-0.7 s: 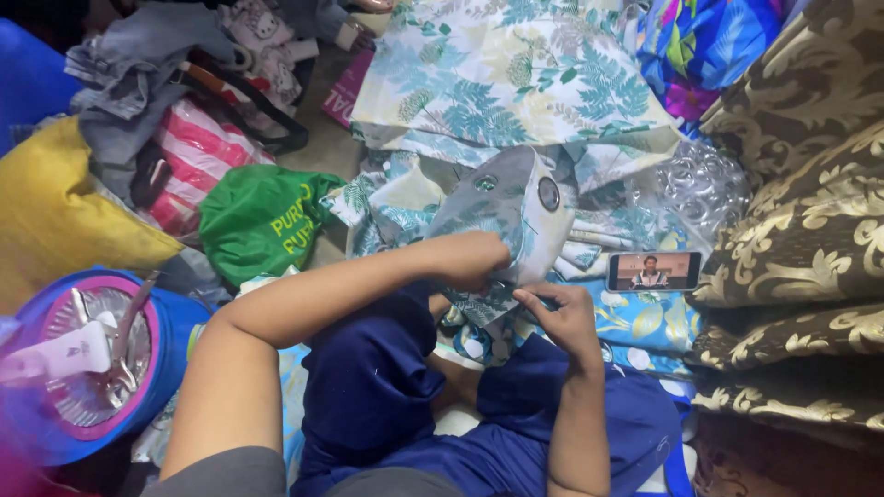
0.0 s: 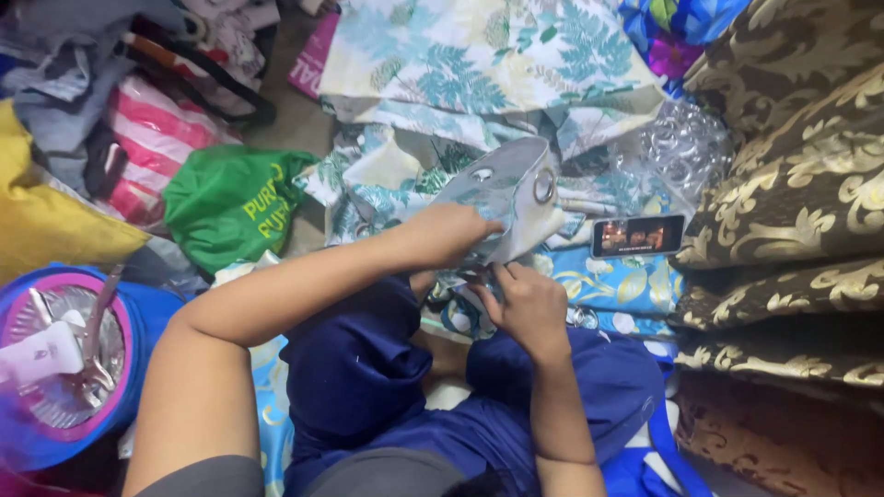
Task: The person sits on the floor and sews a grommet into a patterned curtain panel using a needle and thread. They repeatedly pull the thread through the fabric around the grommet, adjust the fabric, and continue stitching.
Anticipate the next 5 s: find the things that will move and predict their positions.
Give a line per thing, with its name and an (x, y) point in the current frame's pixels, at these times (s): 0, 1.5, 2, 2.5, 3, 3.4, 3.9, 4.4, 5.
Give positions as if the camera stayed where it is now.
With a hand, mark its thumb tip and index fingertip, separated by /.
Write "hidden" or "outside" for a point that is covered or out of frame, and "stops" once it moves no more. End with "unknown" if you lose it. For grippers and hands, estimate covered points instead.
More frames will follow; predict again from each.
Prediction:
leaf-patterned curtain panel with grommets: (497, 207) (479, 252) (484, 262) (468, 248) stops
small blue thread snips: (483, 279) (515, 296) (517, 285) (519, 276) (521, 268) stops
left hand: (467, 249)/(484, 234) (482, 141)/(487, 62) (536, 85)/(512, 18) (509, 126)/(491, 71) (509, 120)/(510, 80) (512, 115)/(516, 81) (506, 110)/(508, 75) (493, 121)/(497, 95) (527, 118)/(542, 109)
right hand: (474, 286)/(492, 271) (490, 304)/(517, 296) (484, 253)/(506, 234) (526, 248)/(529, 246) (491, 109)/(482, 94) (491, 95)/(478, 71) (482, 109)/(473, 77) (485, 113)/(478, 75) (529, 133)/(530, 103)

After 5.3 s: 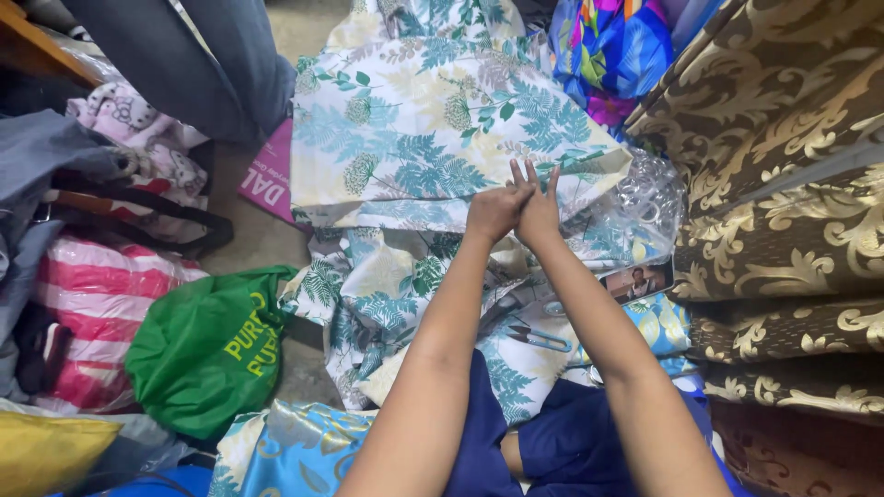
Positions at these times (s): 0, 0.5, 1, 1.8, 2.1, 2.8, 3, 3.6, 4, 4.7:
leaf-patterned curtain panel with grommets: (503, 345) (503, 345) (503, 345) (503, 345) (541, 363) (556, 360) (539, 310) (569, 353) (554, 347) (561, 350)
small blue thread snips: (540, 338) (540, 338) (540, 338) (540, 338) (540, 338) (586, 352) (623, 347) (661, 325) (646, 342) (622, 373)
left hand: (521, 195)/(526, 196) (530, 198)/(545, 167) (528, 204)/(546, 183) (505, 216)/(500, 184) (528, 341)/(532, 339) (535, 385)/(517, 372) (504, 260)/(498, 262) (602, 280)/(587, 277) (592, 314)/(596, 306) (597, 336)/(597, 326)
right hand: (516, 209)/(509, 182) (505, 208)/(499, 184) (507, 213)/(500, 184) (532, 283)/(533, 270) (552, 377)/(558, 354) (588, 361)/(591, 354) (631, 341)/(627, 332) (711, 333)/(647, 316) (648, 365)/(659, 336) (622, 390)/(646, 380)

